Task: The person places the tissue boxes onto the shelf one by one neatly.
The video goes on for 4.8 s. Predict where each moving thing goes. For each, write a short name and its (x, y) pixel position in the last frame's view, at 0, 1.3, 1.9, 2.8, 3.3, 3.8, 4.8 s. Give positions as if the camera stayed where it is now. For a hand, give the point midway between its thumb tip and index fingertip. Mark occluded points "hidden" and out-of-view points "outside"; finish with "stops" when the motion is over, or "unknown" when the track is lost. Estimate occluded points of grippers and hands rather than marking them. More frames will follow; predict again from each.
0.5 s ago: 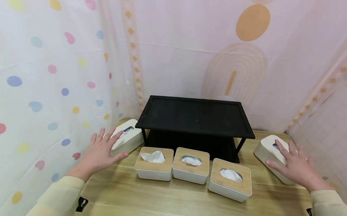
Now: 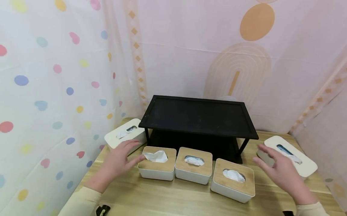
left hand: (134, 149) (139, 156) (140, 158) (141, 162) (143, 163) (143, 163) (137, 160)
right hand: (245, 151) (172, 159) (169, 161) (164, 162) (166, 162) (169, 161) (165, 166)

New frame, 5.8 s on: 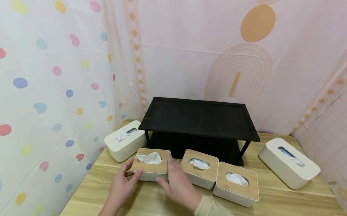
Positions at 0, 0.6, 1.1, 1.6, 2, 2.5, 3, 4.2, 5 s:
white tissue box with wooden lid: (151, 164) (151, 164) (151, 165) (151, 164) (150, 164) (151, 165) (151, 165) (154, 159) (158, 156)
left hand: (131, 162) (131, 163) (130, 162) (130, 162) (130, 162) (130, 162) (129, 162) (133, 158) (137, 153)
right hand: (155, 164) (157, 161) (161, 159) (161, 159) (160, 160) (159, 162) (159, 163) (160, 161) (162, 160)

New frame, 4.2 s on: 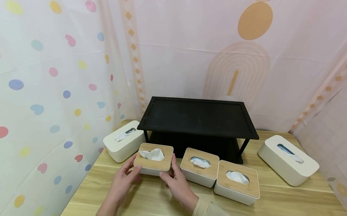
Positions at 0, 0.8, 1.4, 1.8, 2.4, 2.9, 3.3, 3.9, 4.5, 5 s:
white tissue box with wooden lid: (153, 159) (158, 156) (159, 153) (161, 152) (161, 151) (162, 149) (162, 147) stops
left hand: (132, 158) (136, 153) (139, 150) (140, 149) (140, 151) (141, 152) stops

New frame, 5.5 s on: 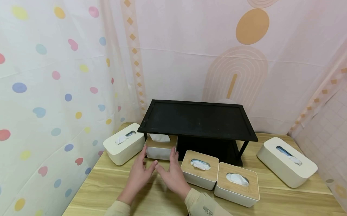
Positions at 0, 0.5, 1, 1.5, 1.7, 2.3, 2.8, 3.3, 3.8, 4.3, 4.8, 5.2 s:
white tissue box with wooden lid: (237, 184) (237, 184) (237, 184) (237, 184) (237, 184) (237, 184) (237, 184) (237, 184) (237, 184) (237, 184) (239, 184) (248, 182)
left hand: (144, 152) (144, 151) (144, 151) (144, 151) (144, 151) (144, 150) (144, 149) (144, 150) (144, 150) (148, 156) (165, 162) (172, 166)

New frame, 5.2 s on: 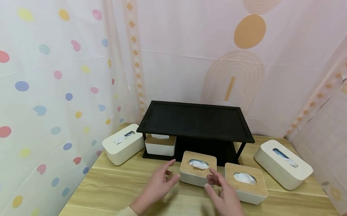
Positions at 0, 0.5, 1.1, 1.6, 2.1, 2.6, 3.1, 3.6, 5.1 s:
white tissue box with wooden lid: (198, 168) (198, 168) (198, 169) (198, 169) (198, 168) (198, 169) (198, 168) (198, 168) (192, 158)
white tissue box with wooden lid: (245, 182) (256, 178) stops
left hand: (171, 166) (173, 170) (172, 169) (174, 168) (174, 168) (175, 165) (174, 164) (174, 165) (170, 156)
right hand: (197, 174) (211, 168) (208, 169) (208, 168) (208, 167) (208, 166) (208, 165) (207, 166) (199, 155)

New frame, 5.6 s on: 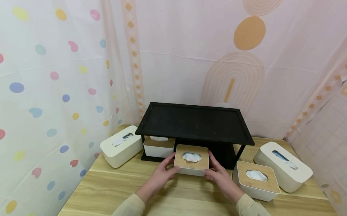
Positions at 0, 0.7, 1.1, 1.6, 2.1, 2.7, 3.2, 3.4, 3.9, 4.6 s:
white tissue box with wooden lid: (191, 160) (191, 161) (191, 161) (191, 158) (191, 156) (191, 156) (191, 155) (191, 154) stops
right hand: (198, 158) (197, 162) (197, 162) (197, 158) (198, 159) (197, 163) (195, 165) (195, 164) stops

